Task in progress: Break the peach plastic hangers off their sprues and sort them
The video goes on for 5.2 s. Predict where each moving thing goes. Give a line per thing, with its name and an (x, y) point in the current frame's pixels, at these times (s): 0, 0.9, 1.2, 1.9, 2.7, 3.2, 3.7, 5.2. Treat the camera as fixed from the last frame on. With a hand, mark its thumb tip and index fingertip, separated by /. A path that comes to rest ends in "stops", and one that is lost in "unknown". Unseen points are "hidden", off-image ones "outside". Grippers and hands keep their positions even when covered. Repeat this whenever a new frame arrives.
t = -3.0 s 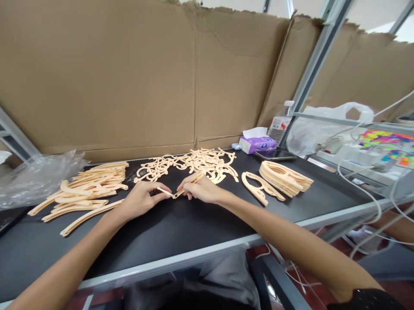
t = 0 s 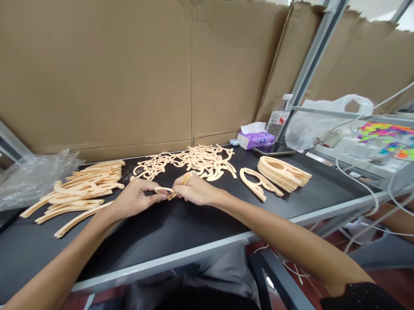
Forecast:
peach plastic hanger hook: (163, 189) (153, 178) (142, 165) (140, 158) (143, 169) (132, 163) (140, 172) (147, 157)
peach plastic hanger arm: (183, 183) (180, 183) (175, 173) (174, 170) (141, 176) hidden hidden hidden
peach plastic hanger arm: (82, 216) (82, 216) (82, 216) (82, 216) (82, 216) (82, 216) (137, 205) (180, 163)
left hand: (167, 196)/(171, 197) (167, 184)/(164, 189) (157, 171)/(155, 174) (160, 176)/(164, 169) (159, 178)/(158, 180) (143, 169)/(145, 164) (141, 166)/(149, 159) (162, 178)/(156, 174)
right hand: (179, 191)/(179, 198) (184, 181)/(176, 182) (182, 170)/(180, 170) (179, 169)/(176, 175) (179, 178)/(176, 179) (152, 211)/(146, 206) (148, 211)/(149, 206) (166, 170)/(170, 160)

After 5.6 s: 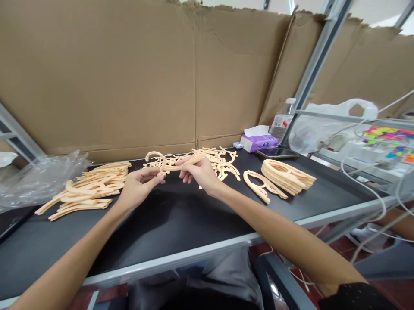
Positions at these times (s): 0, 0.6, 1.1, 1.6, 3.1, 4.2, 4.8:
peach plastic hanger hook: (155, 159) (154, 161) (155, 184) (156, 189) (159, 189) (157, 190) (157, 185)
peach plastic hanger arm: (185, 164) (188, 166) (189, 168) (189, 170) (187, 180) (184, 179) (187, 176)
left hand: (167, 178)/(163, 173) (168, 182)/(163, 176) (170, 190)/(168, 184) (171, 191)/(170, 190) (167, 188)/(166, 191) stops
right hand: (181, 167)/(176, 167) (182, 165)/(181, 169) (182, 169)/(179, 173) (181, 171)/(180, 178) (179, 179)/(174, 184) (180, 178)/(179, 187) (183, 173)/(178, 181)

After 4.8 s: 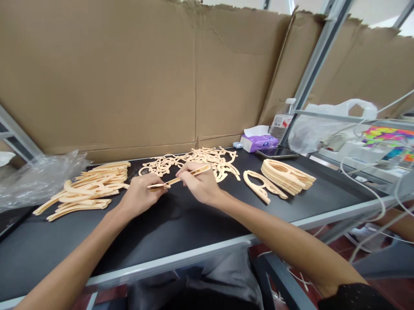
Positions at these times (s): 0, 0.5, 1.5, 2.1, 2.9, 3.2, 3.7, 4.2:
peach plastic hanger hook: (157, 185) (158, 187) (159, 184) (160, 190) (165, 198) stops
left hand: (167, 188)/(165, 190) (168, 190)/(169, 181) (168, 186)/(169, 189) (169, 189)/(172, 191) (166, 193)/(174, 198) stops
right hand: (183, 173)/(178, 181) (181, 176)/(174, 181) (184, 168)/(179, 174) (184, 171)/(186, 180) (182, 180)/(182, 188) (182, 184)/(180, 191) stops

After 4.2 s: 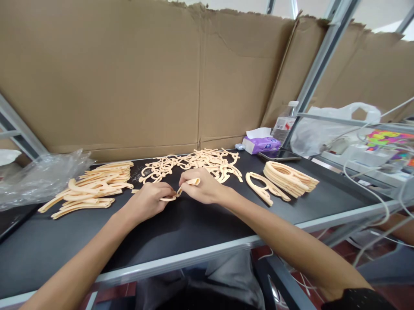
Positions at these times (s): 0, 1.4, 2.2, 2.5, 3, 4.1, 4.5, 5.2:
peach plastic hanger hook: (168, 198) (162, 186) (151, 162) (137, 159) (138, 155) (151, 169) (152, 162) (150, 162)
peach plastic hanger arm: (188, 183) (185, 180) (179, 173) (171, 166) (176, 172) (182, 182) (180, 180) (179, 179)
small peach plastic clip: hidden hidden hidden hidden hidden hidden (195, 153) (195, 169)
left hand: (168, 194)/(177, 199) (170, 190)/(171, 193) (172, 178)/(167, 189) (163, 171)/(160, 184) (162, 172)/(144, 189) (171, 181)/(154, 193) (168, 178)/(152, 192) (168, 177)/(151, 192)
right hand: (185, 185)/(183, 191) (184, 179)/(185, 185) (184, 169)/(179, 174) (186, 155)/(181, 167) (203, 145)/(200, 153) (196, 171)/(198, 174) (193, 153)/(194, 158) (198, 169)/(204, 175)

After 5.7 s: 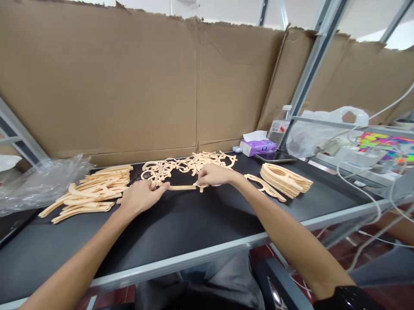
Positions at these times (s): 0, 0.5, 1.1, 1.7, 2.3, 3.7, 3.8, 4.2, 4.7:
peach plastic hanger hook: (151, 167) (150, 169) (150, 174) (153, 185) (155, 185) (153, 183) stops
left hand: (168, 183)/(152, 200) (167, 183)/(153, 199) (167, 184)/(154, 200) (172, 193)/(171, 192) (171, 195)/(170, 197) stops
right hand: (199, 185)/(204, 190) (198, 185)/(203, 190) (199, 185)/(201, 190) (199, 184)/(202, 189) (198, 185)/(203, 190) (195, 187)/(195, 189) stops

